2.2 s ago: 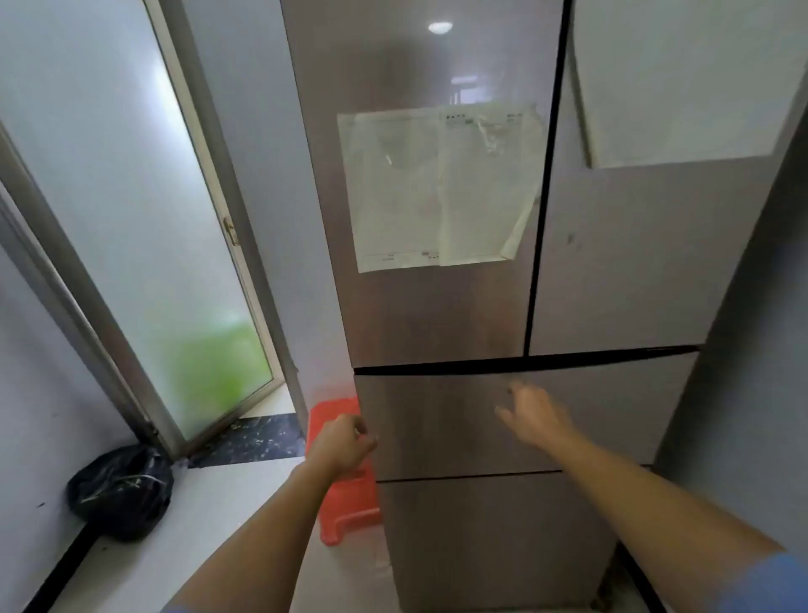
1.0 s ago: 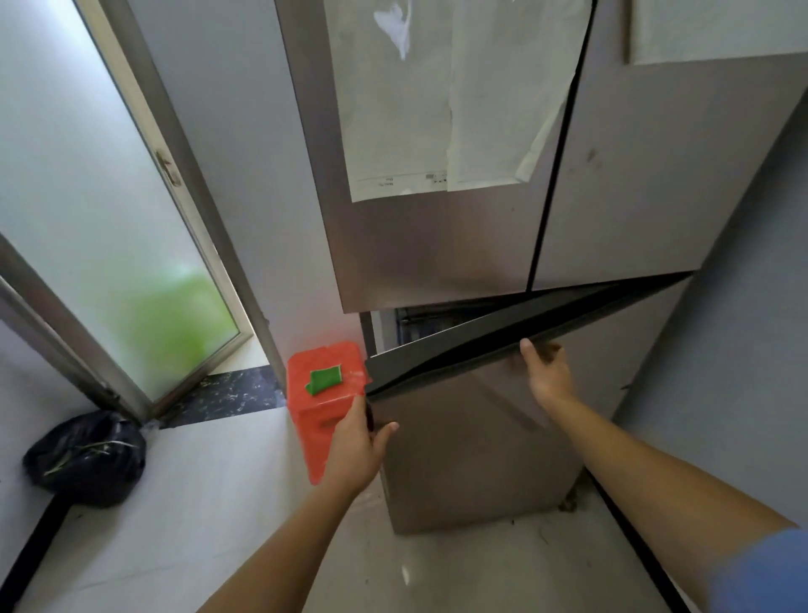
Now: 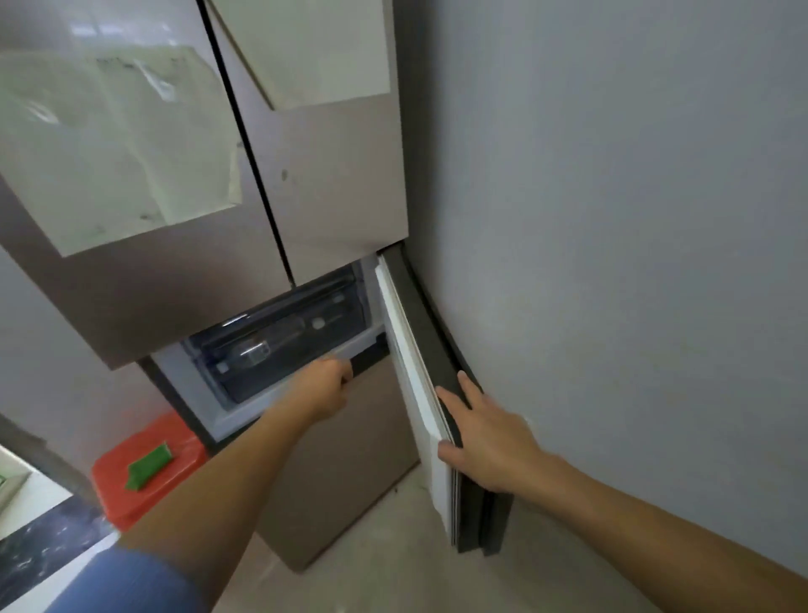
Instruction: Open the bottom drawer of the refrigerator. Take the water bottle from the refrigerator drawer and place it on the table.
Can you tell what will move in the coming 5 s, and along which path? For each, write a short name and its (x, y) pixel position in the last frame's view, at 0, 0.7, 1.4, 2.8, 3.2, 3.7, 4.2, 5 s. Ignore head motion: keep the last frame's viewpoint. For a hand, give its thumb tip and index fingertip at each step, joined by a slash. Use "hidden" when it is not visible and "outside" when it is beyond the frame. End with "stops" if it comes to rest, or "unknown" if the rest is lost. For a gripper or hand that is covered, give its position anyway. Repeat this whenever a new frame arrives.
refrigerator compartment door: (436, 392) (486, 350) (489, 342) (479, 316) stops
clear plastic fridge drawer: (284, 339) (284, 339) (284, 339) (302, 372) (302, 367) (313, 365) (326, 368) (332, 371)
left hand: (339, 386)/(346, 381) (544, 310)/(535, 285) (547, 294)/(541, 271) (215, 353)/(243, 350) (219, 353)/(242, 347) (228, 376)/(259, 371) (248, 411)/(273, 404) (272, 425)/(286, 426)
right hand: (437, 439)/(437, 378) (621, 353)/(637, 315) (637, 320)/(644, 277) (341, 293)/(322, 307) (342, 295)/(323, 303) (360, 307)/(343, 317) (389, 330)/(371, 342) (392, 347)/(384, 368)

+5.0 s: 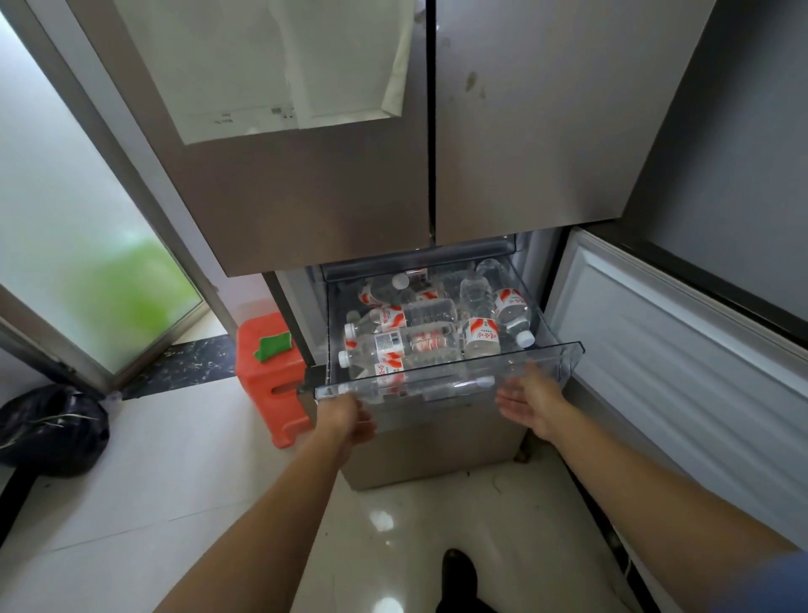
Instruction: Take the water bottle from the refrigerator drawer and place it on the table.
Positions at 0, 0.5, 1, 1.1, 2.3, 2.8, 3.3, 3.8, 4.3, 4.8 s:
water bottle with red label: (404, 346) (404, 346) (400, 350) (400, 346) (325, 343) (269, 371) (278, 353) (127, 430) outside hidden
water bottle with red label: hidden (421, 330) (421, 330) (421, 330) (421, 330) (404, 341) (420, 318) (244, 348) outside hidden
left hand: (350, 395)/(363, 405) (375, 371)/(364, 376) (405, 358)/(380, 358) (402, 342)/(384, 355) (270, 277)/(271, 299) (206, 305)/(189, 335) (229, 282)/(214, 303) (65, 362)/(29, 369) outside unknown
right hand: (523, 363)/(502, 383) (458, 328)/(462, 328) (439, 329)/(439, 321) (439, 326)/(437, 320) (358, 352)/(354, 340) (354, 374)/(356, 356) (382, 294)/(407, 284) (193, 302)/(221, 279) outside unknown

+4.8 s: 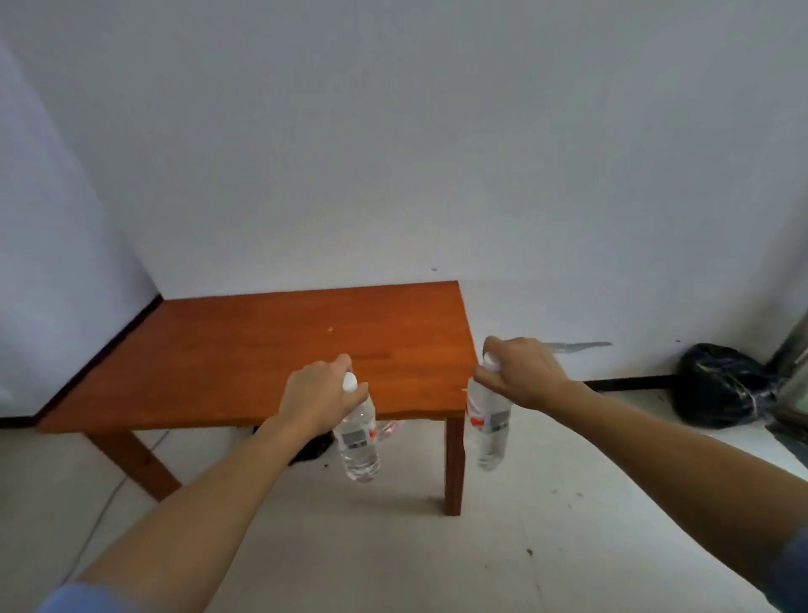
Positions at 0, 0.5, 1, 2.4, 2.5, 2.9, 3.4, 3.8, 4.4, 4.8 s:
water bottle with red label: (356, 431) (231, 374) (163, 349) (225, 276) (226, 276) (222, 281) (222, 281) hidden hidden hidden
water bottle with red label: (489, 415) (322, 338) (256, 323) (267, 292) (268, 293) (271, 292) (271, 292) (271, 292) hidden hidden
left hand: (371, 380)/(351, 378) (230, 330)/(214, 333) (159, 310)/(147, 311) (226, 255)/(220, 256) (225, 256)/(219, 256) (215, 247)/(212, 242) (233, 278)/(234, 277) (312, 320)/(317, 320) outside outside
right hand: (469, 362)/(489, 358) (295, 299)/(312, 296) (222, 285)/(238, 283) (239, 255)/(249, 250) (240, 256)/(250, 250) (254, 260)/(263, 249) (266, 289)/(279, 286) (333, 367)/(352, 365) outside unknown

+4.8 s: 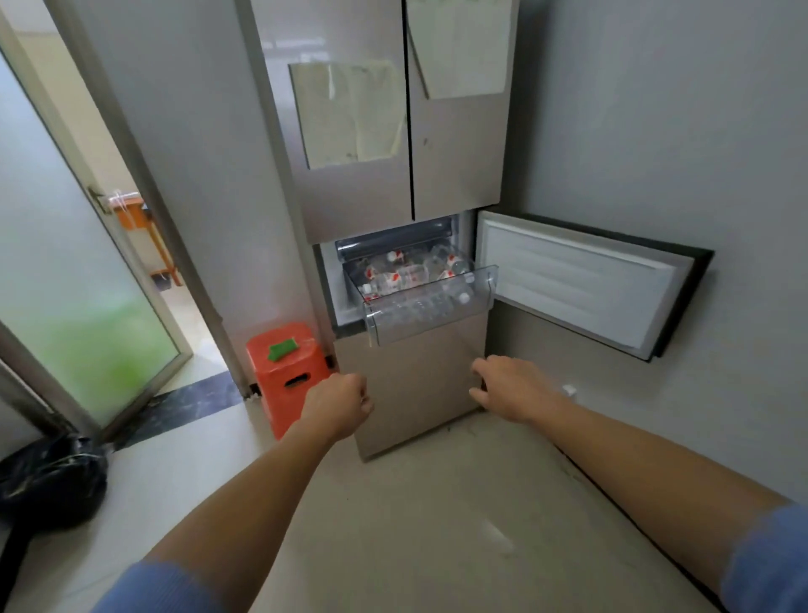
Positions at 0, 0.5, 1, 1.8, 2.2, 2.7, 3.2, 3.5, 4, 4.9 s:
water bottle with red label: hidden (399, 277) (399, 277) (396, 267) (388, 274) (393, 271) (398, 260) (390, 243) (283, 341) hidden
water bottle with red label: hidden (387, 261) (387, 261) (387, 261) (382, 259) (397, 251) (423, 242) (428, 236) (334, 291) outside
left hand: (370, 398)/(362, 402) (403, 313)/(398, 315) (387, 285)/(381, 283) (383, 269)/(380, 272) (364, 268)/(361, 278) (369, 264)/(364, 272) (384, 243)/(376, 250) (369, 222)/(358, 234) (239, 314)/(225, 328) unknown
right hand: (468, 387)/(477, 374) (471, 300)/(475, 293) (437, 268)/(439, 263) (412, 261)/(416, 264) (378, 245)/(389, 257) (398, 251)/(403, 257) (424, 232)/(429, 232) (417, 222)/(422, 221) (306, 271)/(309, 266) outside

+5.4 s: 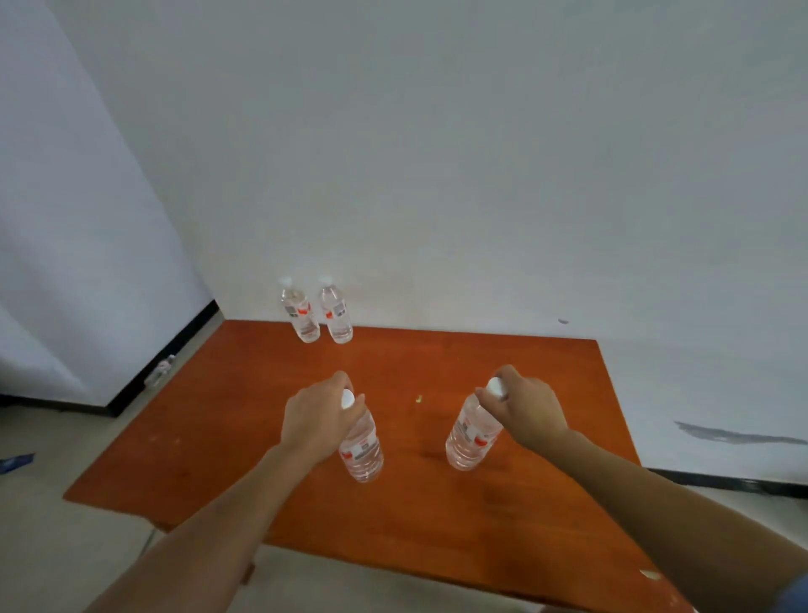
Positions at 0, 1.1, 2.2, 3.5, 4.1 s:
water bottle with red label: (359, 440) (367, 297) (352, 289) hidden hidden
water bottle with red label: (475, 428) (398, 290) (394, 284) hidden hidden
left hand: (366, 390)/(352, 393) (377, 282)/(371, 282) (437, 306)/(436, 301) unknown
right hand: (476, 387)/(494, 380) (408, 286)/(419, 284) (498, 338)/(519, 338) unknown

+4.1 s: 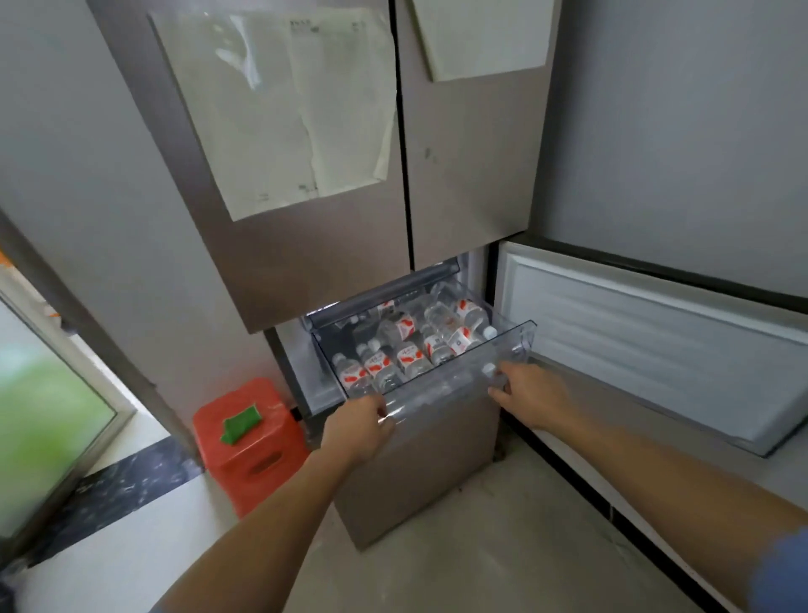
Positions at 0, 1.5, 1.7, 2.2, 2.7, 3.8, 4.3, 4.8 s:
water bottle with red label: (404, 325) (418, 302) (416, 307) (419, 308) (434, 285) hidden hidden hidden
water bottle with red label: (470, 313) (469, 283) (474, 284) (472, 287) (490, 283) outside hidden hidden
left hand: (391, 416)/(385, 416) (397, 327)/(395, 336) (399, 348)/(385, 341) (403, 343)/(395, 344) (410, 293)/(395, 301) unknown
right hand: (485, 389)/(494, 375) (479, 299)/(489, 301) (484, 301)/(488, 293) (477, 301)/(488, 297) (495, 272)/(503, 272) outside unknown

